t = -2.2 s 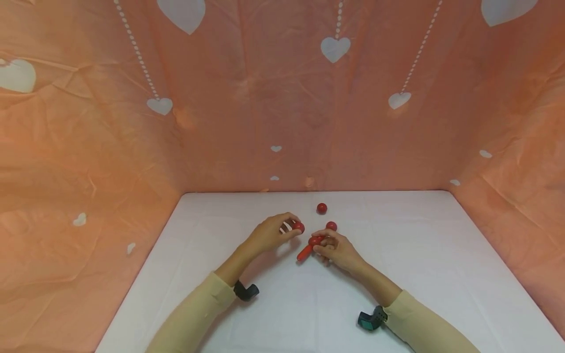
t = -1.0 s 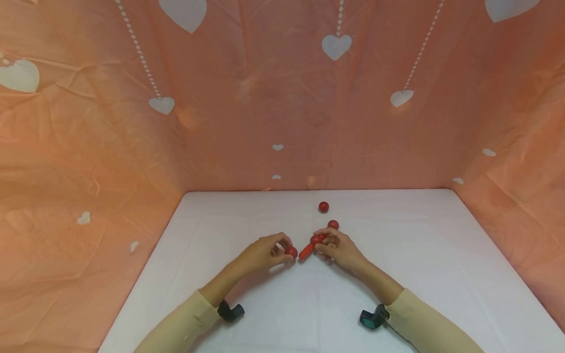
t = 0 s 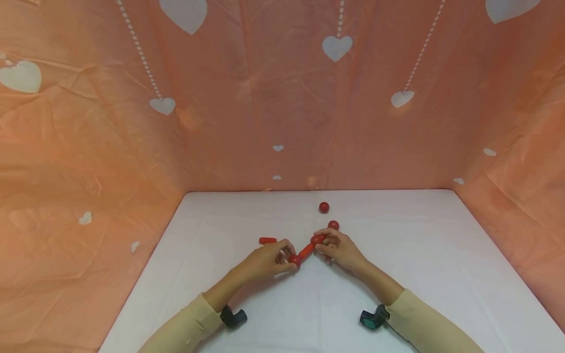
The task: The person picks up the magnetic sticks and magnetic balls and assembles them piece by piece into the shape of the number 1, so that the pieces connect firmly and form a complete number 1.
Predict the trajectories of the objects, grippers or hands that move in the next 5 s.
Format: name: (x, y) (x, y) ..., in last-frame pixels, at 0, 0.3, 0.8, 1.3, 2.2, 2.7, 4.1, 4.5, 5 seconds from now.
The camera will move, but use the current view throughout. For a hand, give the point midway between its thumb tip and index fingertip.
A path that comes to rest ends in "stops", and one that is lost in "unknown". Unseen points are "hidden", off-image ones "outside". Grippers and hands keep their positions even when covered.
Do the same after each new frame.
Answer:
red magnetic stick: (267, 240) (267, 240) (267, 240) (267, 240) (269, 241) (269, 240) (272, 241) (275, 247) (277, 255)
left hand: (291, 264) (292, 264) (291, 264) (287, 261) (271, 243) (269, 242) (271, 247) (275, 253) (276, 260)

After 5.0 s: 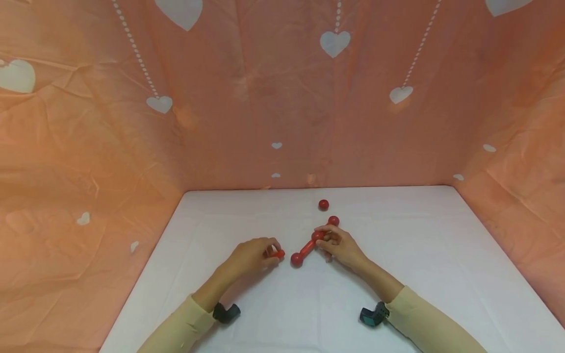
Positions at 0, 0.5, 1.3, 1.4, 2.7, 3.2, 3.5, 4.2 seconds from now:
red magnetic stick: (276, 254) (278, 262) (284, 268) (284, 269) (290, 270) (286, 272) stops
left hand: (276, 259) (277, 266) (283, 275) (283, 275) (287, 272) (287, 253) (290, 239) (300, 220)

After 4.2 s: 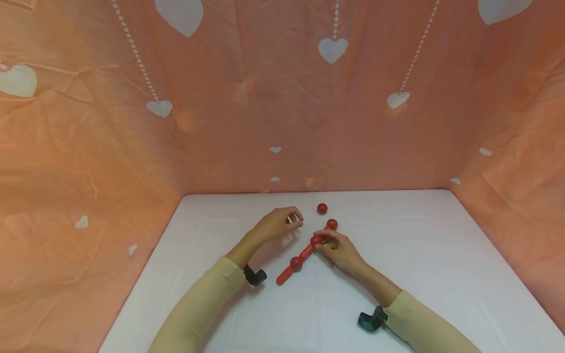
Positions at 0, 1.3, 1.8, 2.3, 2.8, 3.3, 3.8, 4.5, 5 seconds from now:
red magnetic ball: (321, 209) (321, 209) (321, 209) (321, 208) (319, 211) (308, 206) (292, 210) (281, 221) (275, 233)
left hand: (299, 223) (312, 206) (317, 207) (318, 209) (316, 210) (306, 207) (290, 213) (277, 222) (273, 236)

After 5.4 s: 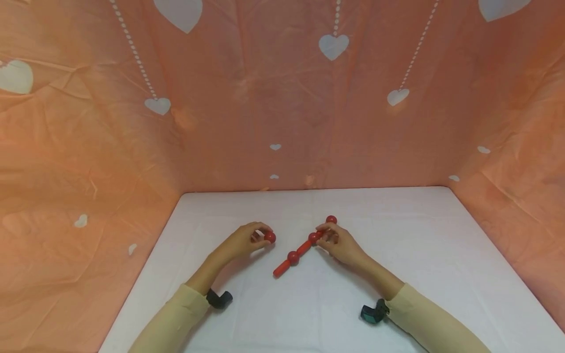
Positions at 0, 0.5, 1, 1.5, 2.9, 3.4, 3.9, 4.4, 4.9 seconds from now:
red magnetic ball: (270, 237) (266, 247) (263, 256) (263, 265) (267, 278) stops
left hand: (267, 240) (263, 250) (260, 259) (259, 267) (263, 281) stops
right hand: (314, 237) (312, 240) (297, 250) (287, 257) (283, 265) (283, 265) (284, 265) (288, 259) (295, 258)

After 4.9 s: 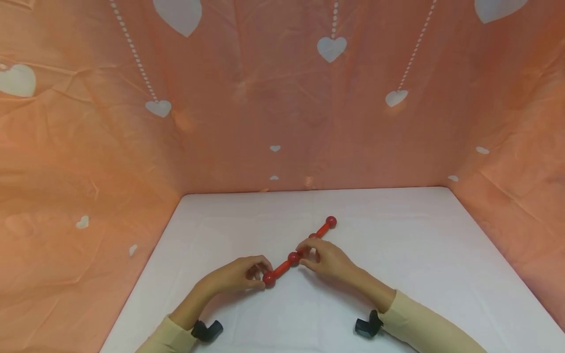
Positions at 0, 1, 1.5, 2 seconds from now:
red magnetic stick: (282, 270) (283, 270) (287, 269) (294, 269)
red magnetic ball: (268, 278) (270, 280) (277, 281) (288, 285)
left hand: (265, 281) (266, 282) (273, 284) (284, 286)

